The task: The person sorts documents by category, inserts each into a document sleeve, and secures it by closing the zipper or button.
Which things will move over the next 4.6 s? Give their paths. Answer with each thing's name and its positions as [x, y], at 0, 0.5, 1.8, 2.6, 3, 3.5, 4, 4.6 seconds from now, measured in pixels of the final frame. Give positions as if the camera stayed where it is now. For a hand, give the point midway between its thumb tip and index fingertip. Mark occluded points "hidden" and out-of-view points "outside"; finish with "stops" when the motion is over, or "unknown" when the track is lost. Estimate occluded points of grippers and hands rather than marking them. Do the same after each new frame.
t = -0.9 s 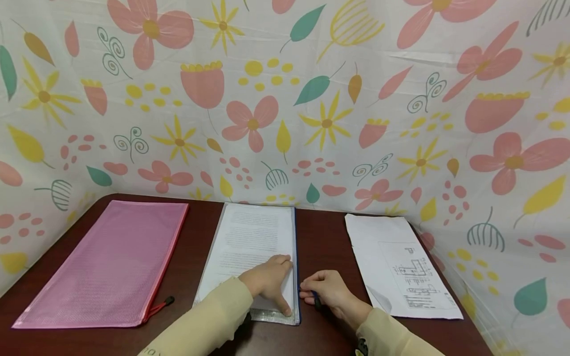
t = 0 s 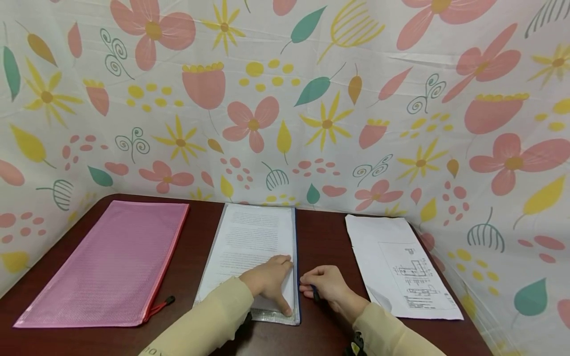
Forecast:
right hand: [310, 279] [310, 275] [309, 264] [308, 257] [308, 252] [309, 247] [315, 242] [318, 234]

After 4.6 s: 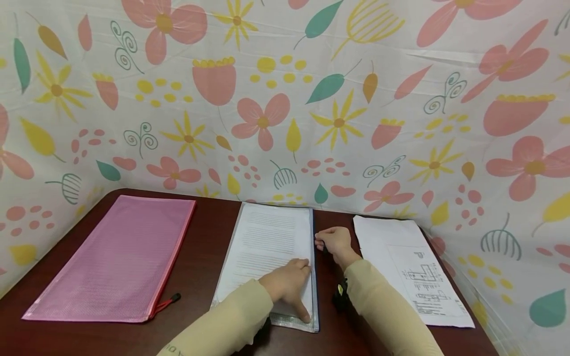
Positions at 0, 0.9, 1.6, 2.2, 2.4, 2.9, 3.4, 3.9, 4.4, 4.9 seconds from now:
clear document sleeve with blue zipper: [270, 258] [270, 259] [270, 259] [270, 258] [270, 258] [270, 258] [270, 259] [278, 259] [287, 260] [297, 260]
right hand: [326, 235] [326, 225] [325, 216] [324, 208] [324, 204] [325, 201] [325, 223] [328, 232] [348, 242] [372, 255]

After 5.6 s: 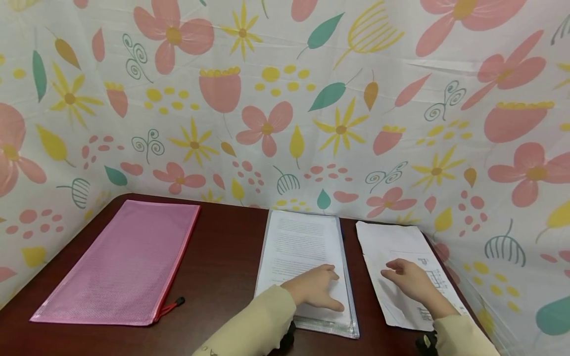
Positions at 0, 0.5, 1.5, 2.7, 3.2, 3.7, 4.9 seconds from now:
pink mesh zipper sleeve: [128, 257] [128, 257] [128, 257] [129, 258] [128, 258] [135, 259] [191, 254]
white paper with technical diagram: [408, 272] [408, 272] [408, 272] [408, 272] [407, 274] hidden [414, 261]
left hand: [350, 293] [328, 282] [284, 267] [211, 250] [190, 267] [193, 258] [236, 259]
right hand: [394, 269] [403, 271] [416, 278] [442, 286] [445, 288] unknown

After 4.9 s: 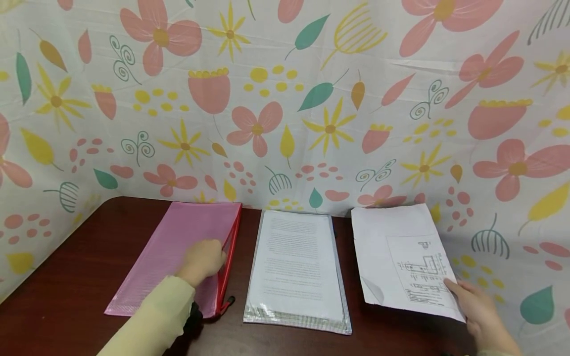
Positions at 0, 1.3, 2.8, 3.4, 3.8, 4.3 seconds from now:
pink mesh zipper sleeve: [183, 255] [217, 257] [242, 260] stops
white paper with technical diagram: [403, 257] [379, 258] [335, 262] [325, 252] [320, 252] [319, 253]
left hand: [228, 259] [263, 260] [286, 263] [288, 265] [291, 261] [293, 289]
right hand: [455, 279] [432, 277] [385, 269] [370, 263] [364, 264] [363, 265]

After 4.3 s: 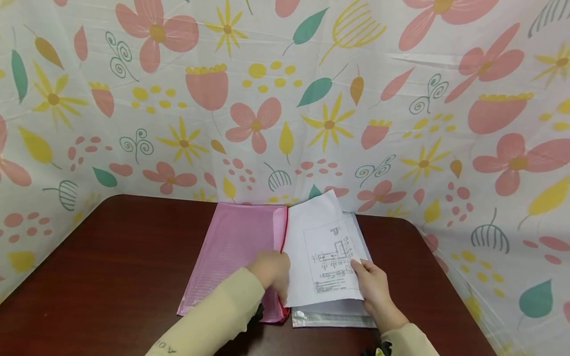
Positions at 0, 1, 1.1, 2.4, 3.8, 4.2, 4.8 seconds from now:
white paper with technical diagram: [319, 249] [318, 254] [318, 253] [301, 252] [286, 251] stops
left hand: [293, 285] [286, 261] [285, 261] [284, 259] stops
right hand: [362, 261] [367, 267] [367, 266] [349, 264] [332, 267] [329, 254] [328, 243]

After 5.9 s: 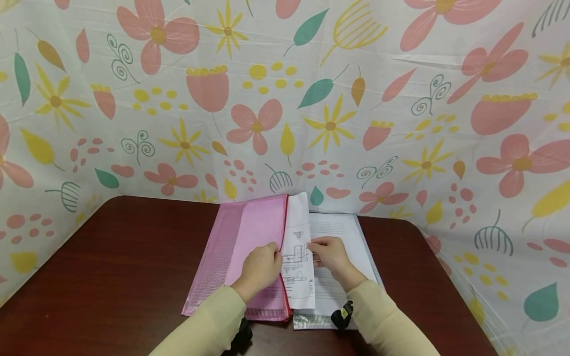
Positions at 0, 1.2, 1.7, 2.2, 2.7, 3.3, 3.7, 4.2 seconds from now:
white paper with technical diagram: [272, 251] [263, 249] [261, 250] [257, 250] [259, 251] [256, 252] [252, 253] [251, 255]
right hand: [317, 243] [309, 241] [306, 243] [301, 244] [303, 243] [300, 245] [295, 246] [294, 248]

